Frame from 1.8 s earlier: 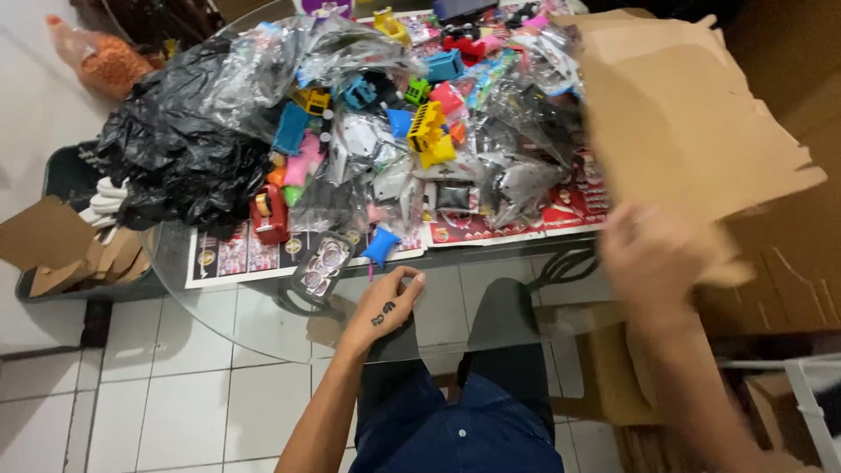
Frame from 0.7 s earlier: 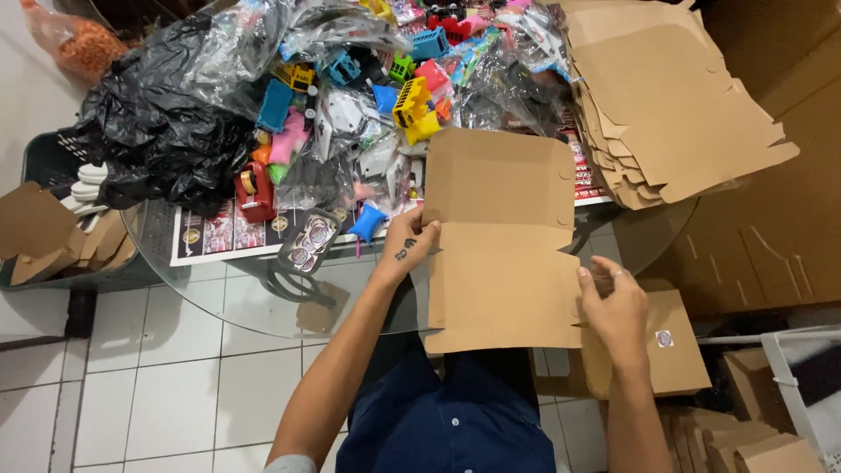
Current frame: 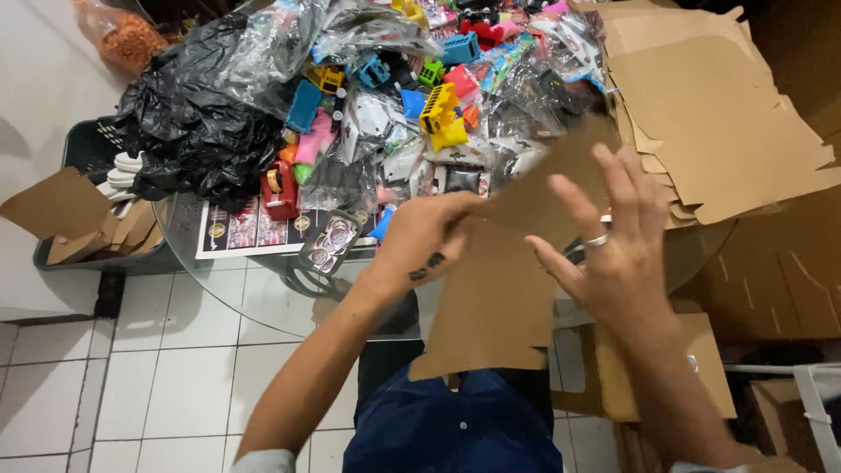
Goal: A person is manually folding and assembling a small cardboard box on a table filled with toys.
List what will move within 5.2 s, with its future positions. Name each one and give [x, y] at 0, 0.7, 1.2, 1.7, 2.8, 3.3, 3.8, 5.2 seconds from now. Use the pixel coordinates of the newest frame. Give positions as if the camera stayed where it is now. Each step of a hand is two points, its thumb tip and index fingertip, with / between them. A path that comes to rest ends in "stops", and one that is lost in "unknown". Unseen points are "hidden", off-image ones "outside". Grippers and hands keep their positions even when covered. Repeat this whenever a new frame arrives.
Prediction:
brown cardboard box blank: [506, 256] [641, 218] [601, 242] [532, 236] [502, 217] [491, 244] [498, 246] [501, 245]
left hand: [454, 225]/[495, 212] [473, 306]/[465, 149] [474, 230]/[470, 215] [492, 134]/[494, 120] [582, 209]/[564, 239] [544, 218]/[543, 228] [539, 230]/[538, 237] [486, 260]/[488, 243]
right hand: [528, 232]/[556, 178] [748, 226]/[759, 222] [716, 228]/[719, 214] [620, 247]/[605, 267] [583, 243]/[566, 226] [575, 255]/[560, 238] [551, 260]/[556, 232] [560, 241]/[557, 240]

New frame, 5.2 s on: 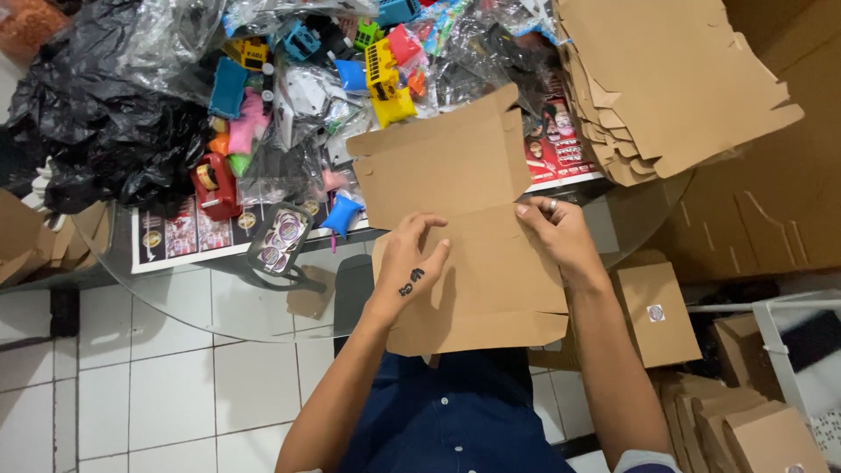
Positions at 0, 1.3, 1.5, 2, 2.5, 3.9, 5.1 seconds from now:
left hand: [444, 243]/[445, 224] [199, 196]/[209, 204] [200, 199]/[210, 205] [194, 203]/[201, 212] [203, 200]/[211, 204] [206, 204]/[211, 203] [209, 197]/[213, 200]

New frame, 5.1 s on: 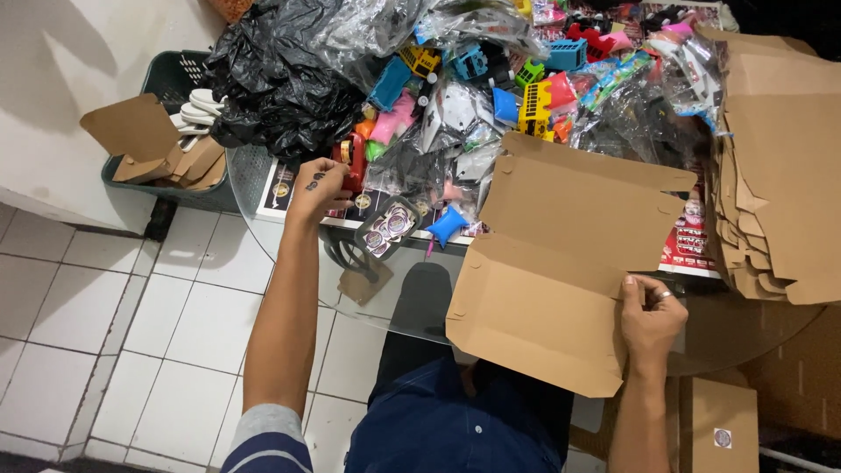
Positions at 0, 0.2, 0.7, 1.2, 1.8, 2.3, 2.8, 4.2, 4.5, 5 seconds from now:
left hand: [346, 167]/[346, 170] [343, 168]/[344, 170] [342, 164]/[343, 171] [343, 178]/[343, 181] [345, 178]/[345, 184] [341, 188]/[347, 195] [348, 195]/[348, 197] [610, 287]/[608, 279] [610, 287]/[607, 274] [614, 290]/[612, 274]

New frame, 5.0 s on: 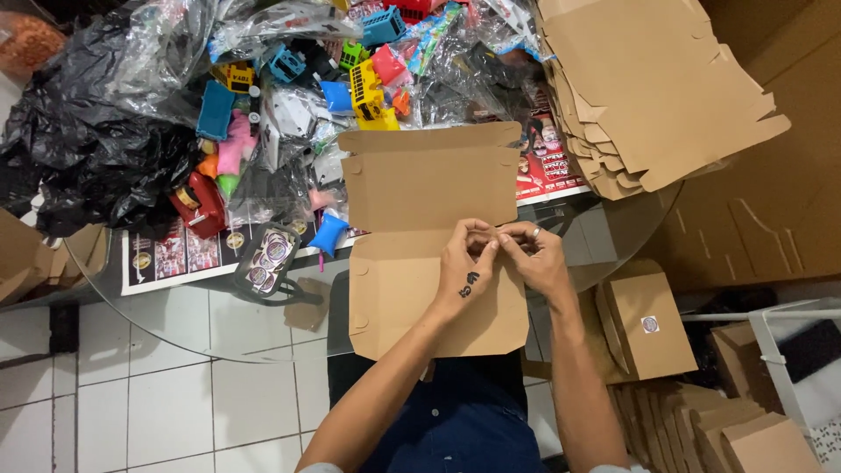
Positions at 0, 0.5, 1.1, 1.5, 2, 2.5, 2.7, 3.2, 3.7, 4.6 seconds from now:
left hand: [494, 243]/[488, 229] [497, 243]/[496, 235] [490, 241]/[492, 243] [486, 237]/[491, 241] [482, 242]/[487, 244] [483, 256]/[489, 257] [484, 259]/[490, 258] stops
right hand: [499, 237]/[497, 234] [499, 232]/[495, 233] [505, 234]/[508, 223] [508, 238]/[513, 220] [495, 256]/[492, 248] [500, 249]/[493, 247] [505, 250]/[501, 247] stops

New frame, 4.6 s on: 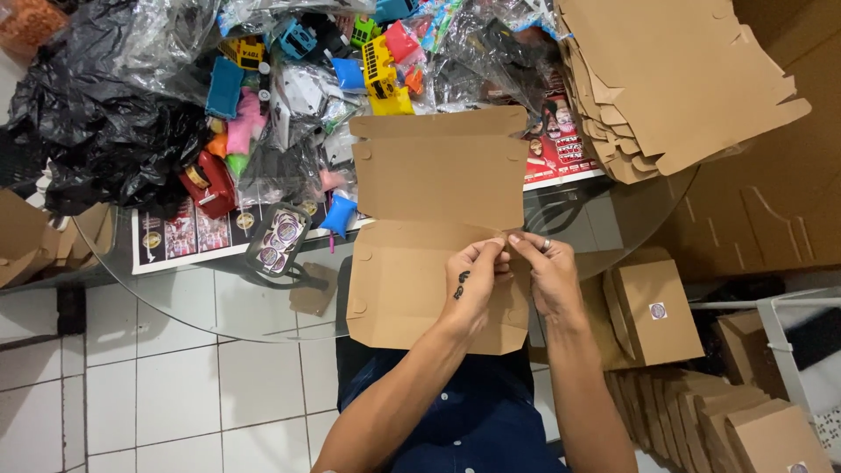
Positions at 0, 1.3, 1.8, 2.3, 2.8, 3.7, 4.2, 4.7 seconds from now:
brown cardboard box blank: [439, 229] [440, 232] [444, 232] [443, 232] [440, 232] [419, 239] [423, 245] [434, 245]
left hand: [502, 243]/[507, 245] [504, 252]/[510, 240] [494, 275]/[484, 251] [494, 272]/[481, 250] [488, 271]/[476, 250] [488, 234]/[481, 246] [471, 233]/[476, 241] [474, 243]/[480, 247]
right hand: [513, 236]/[511, 232] [511, 234]/[504, 231] [510, 230]/[507, 230] [502, 227]/[501, 226] [509, 227]/[503, 223] [480, 268]/[477, 240] [505, 259]/[507, 265] [522, 238]/[525, 246]

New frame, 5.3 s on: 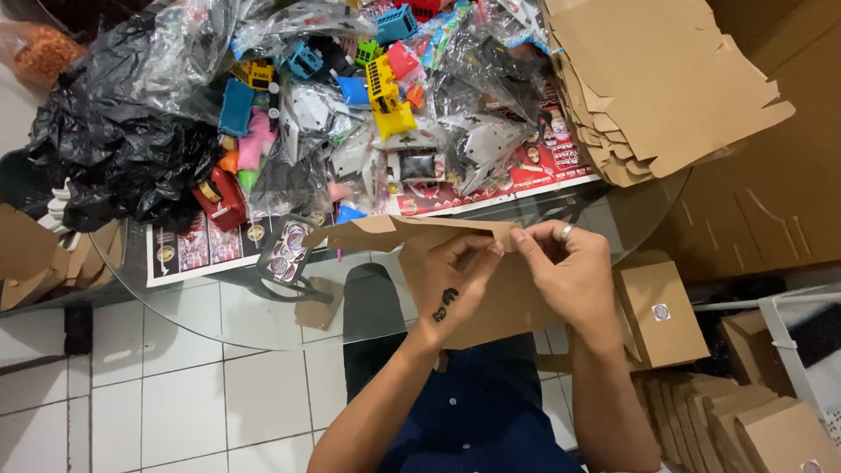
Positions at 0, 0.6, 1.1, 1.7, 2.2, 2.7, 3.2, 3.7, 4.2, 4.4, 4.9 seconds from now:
brown cardboard box blank: [447, 263] [452, 262] [472, 250] [490, 237] stops
left hand: [499, 242]/[500, 246] [525, 246]/[522, 251] [547, 248]/[543, 252] [544, 236]/[549, 251] [547, 239]/[547, 243] [546, 241]/[549, 244] [541, 241]/[543, 246] stops
right hand: [518, 232]/[514, 243] [540, 229]/[540, 243] [551, 240]/[552, 247] [549, 244]/[546, 254] [549, 242]/[553, 251] [548, 243]/[552, 244] [549, 242]/[554, 251] [551, 240]/[552, 243] stops

